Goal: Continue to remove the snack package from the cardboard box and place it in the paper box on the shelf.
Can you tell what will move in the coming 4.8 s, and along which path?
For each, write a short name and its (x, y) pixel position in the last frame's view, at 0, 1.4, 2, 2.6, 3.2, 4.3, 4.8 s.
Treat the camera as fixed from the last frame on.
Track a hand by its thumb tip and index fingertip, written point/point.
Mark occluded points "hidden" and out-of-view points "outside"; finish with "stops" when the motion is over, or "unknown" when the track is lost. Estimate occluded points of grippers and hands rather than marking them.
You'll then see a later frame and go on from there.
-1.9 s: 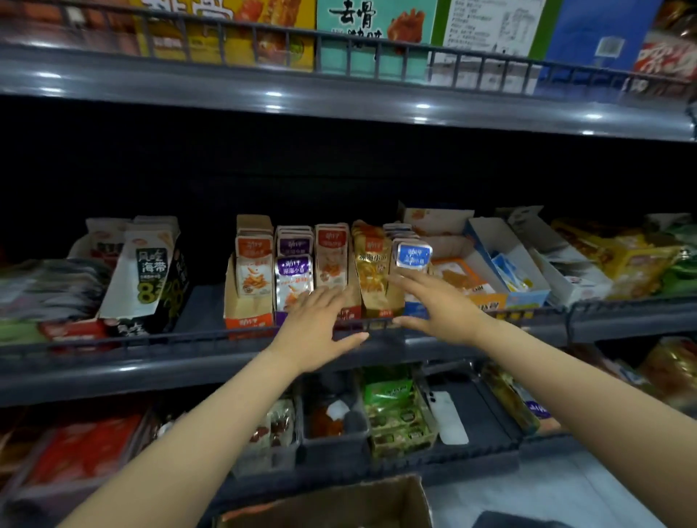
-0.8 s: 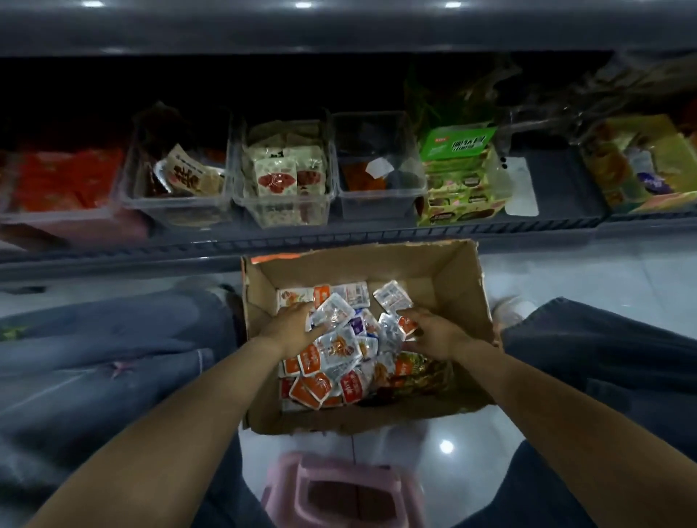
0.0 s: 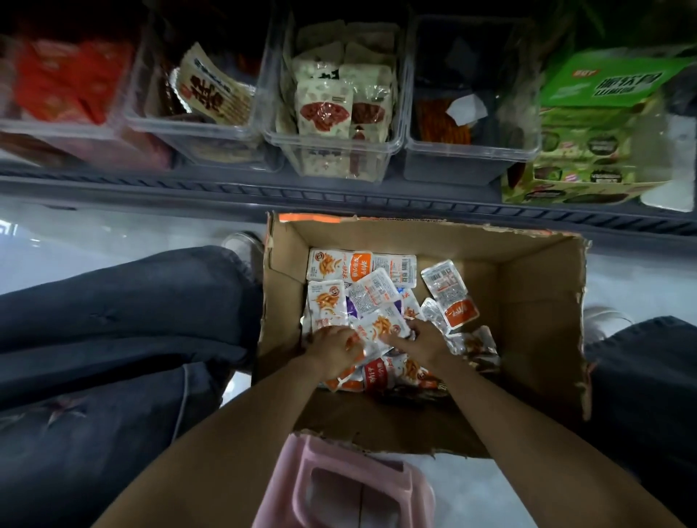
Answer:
orange-topped white snack packet: (375, 331) (687, 181) hidden hidden hidden hidden hidden
bunch of purple-topped snack packets: (365, 310) (604, 231) hidden hidden hidden hidden hidden
left hand: (358, 338)/(352, 333) (663, 177)/(663, 181) unknown
right hand: (379, 338)/(389, 334) outside unknown

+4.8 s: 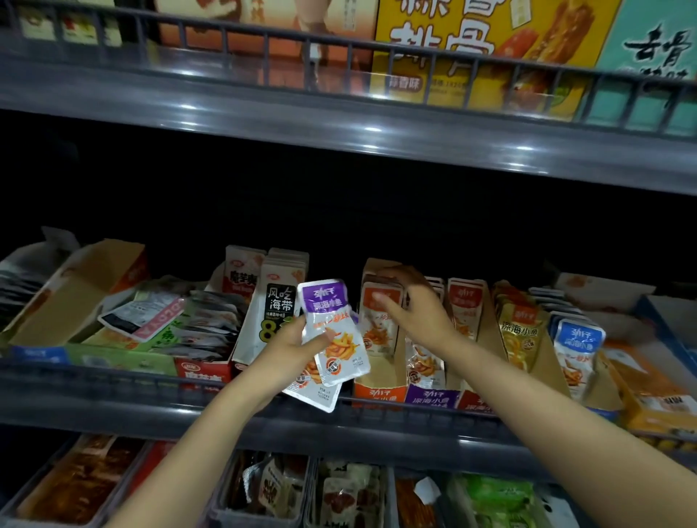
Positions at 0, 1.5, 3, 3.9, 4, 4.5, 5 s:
bunch of purple-topped snack packets: (328, 342) (478, 355) (424, 347) (420, 333) stops
left hand: (335, 329)/(342, 320) (465, 362)/(477, 370) (435, 386)/(423, 327) (435, 387)/(417, 325) (437, 388)/(415, 326) (436, 388)/(409, 325) (444, 397)/(425, 328)
right hand: (375, 295)/(376, 274) (497, 359)/(490, 311) (420, 356)/(415, 320) (421, 336)/(413, 280) (421, 337)/(412, 279) (417, 333)/(417, 271) (466, 376)/(462, 303)

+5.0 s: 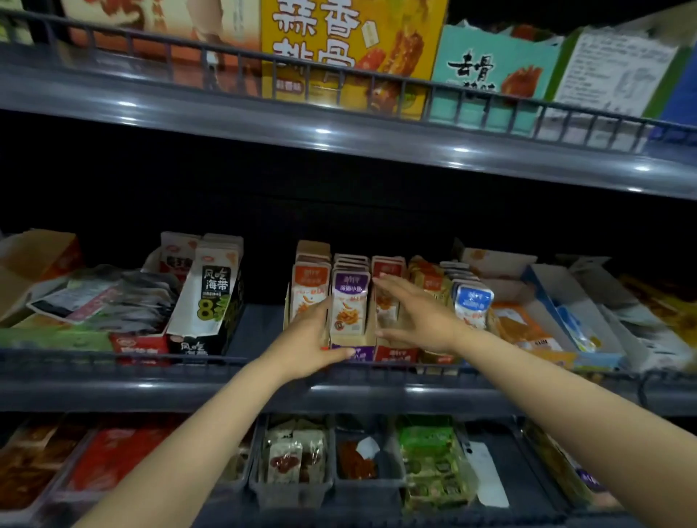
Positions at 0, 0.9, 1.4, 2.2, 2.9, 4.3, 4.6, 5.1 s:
bunch of orange-topped snack packets: hidden outside outside outside outside outside (378, 520) outside
left hand: (354, 349)/(341, 295) outside outside outside outside (362, 524)/(367, 514) (345, 503)/(354, 496) (349, 498)/(371, 502)
right hand: (374, 332)/(372, 273) outside outside outside outside outside/(394, 506) (401, 527)/(399, 517) outside/(381, 525)

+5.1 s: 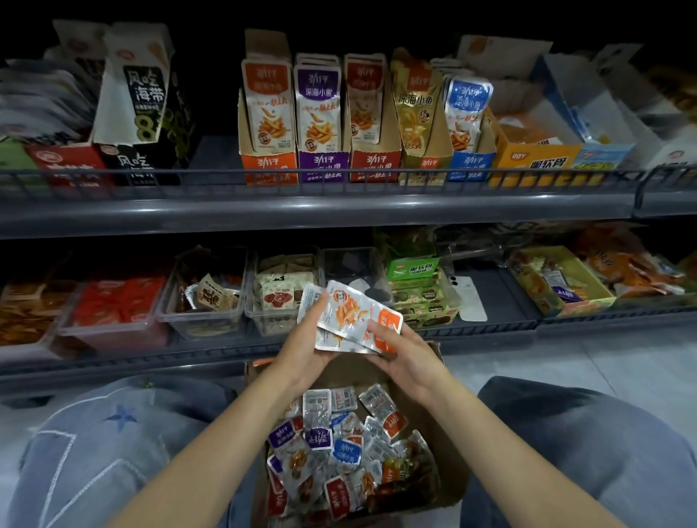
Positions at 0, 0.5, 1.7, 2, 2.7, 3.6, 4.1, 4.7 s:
bunch of orange-topped snack packets: (351, 320) (350, 294) (249, 110) (254, 89) (274, 68) (272, 112) stops
left hand: (329, 294)/(352, 298) (346, 295)/(343, 279) (228, 115)/(246, 108) (219, 98)/(247, 101) (237, 83)/(221, 63) (250, 116)/(241, 76) (255, 107)/(234, 76) (302, 226)/(289, 184)
right hand: (367, 327)/(364, 319) (365, 273)/(371, 255) (238, 70)/(243, 17) (237, 57)/(233, 2) (270, 52)/outside (265, 109)/(251, 49) (269, 97)/(265, 50) (349, 220)/(346, 163)

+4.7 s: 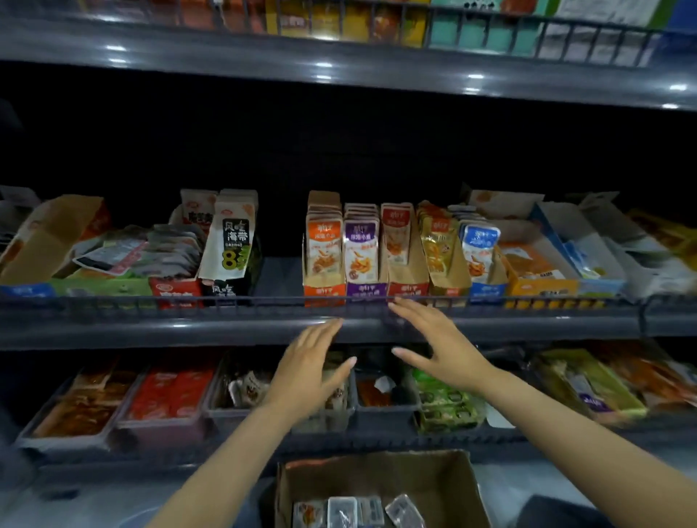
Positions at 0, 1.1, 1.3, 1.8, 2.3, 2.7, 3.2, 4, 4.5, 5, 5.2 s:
purple-topped white snack packet: hidden hidden outside outside outside (368, 526) (375, 486) (396, 406) (389, 350) (381, 306) (378, 298)
purple-topped white snack packet: hidden outside outside (345, 526) outside (373, 479) (434, 498) (398, 400) (400, 350) (388, 308) (385, 299)
left hand: (355, 355)/(343, 314) outside outside outside outside (374, 495)/(370, 492) (368, 464)/(374, 462) (393, 393)/(390, 383) (400, 355)/(398, 354) (379, 313)/(385, 315) (370, 298)/(380, 307)
right hand: (391, 349)/(389, 300) outside/(391, 527) outside outside outside (384, 488)/(384, 484) (448, 470)/(442, 467) (411, 371)/(417, 349) (399, 322)/(403, 297) (390, 283)/(390, 260) (387, 280)/(387, 256)

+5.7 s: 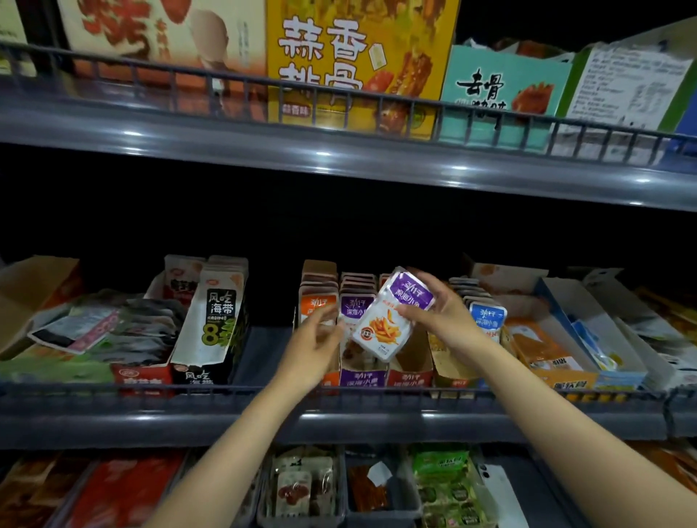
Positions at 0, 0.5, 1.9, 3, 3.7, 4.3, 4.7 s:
purple-topped white snack packet: (389, 312) (361, 321) (360, 333) (360, 333) hidden hidden hidden
purple-topped white snack packet: (394, 316) (362, 324) (361, 337) (361, 337) hidden hidden hidden
left hand: (343, 324)/(338, 300) (352, 344)/(344, 305) (332, 329)/(325, 293) outside/(350, 526) outside outside outside
right hand: (399, 310)/(407, 274) (359, 315)/(355, 293) (330, 325)/(330, 287) outside/(433, 517) outside outside outside

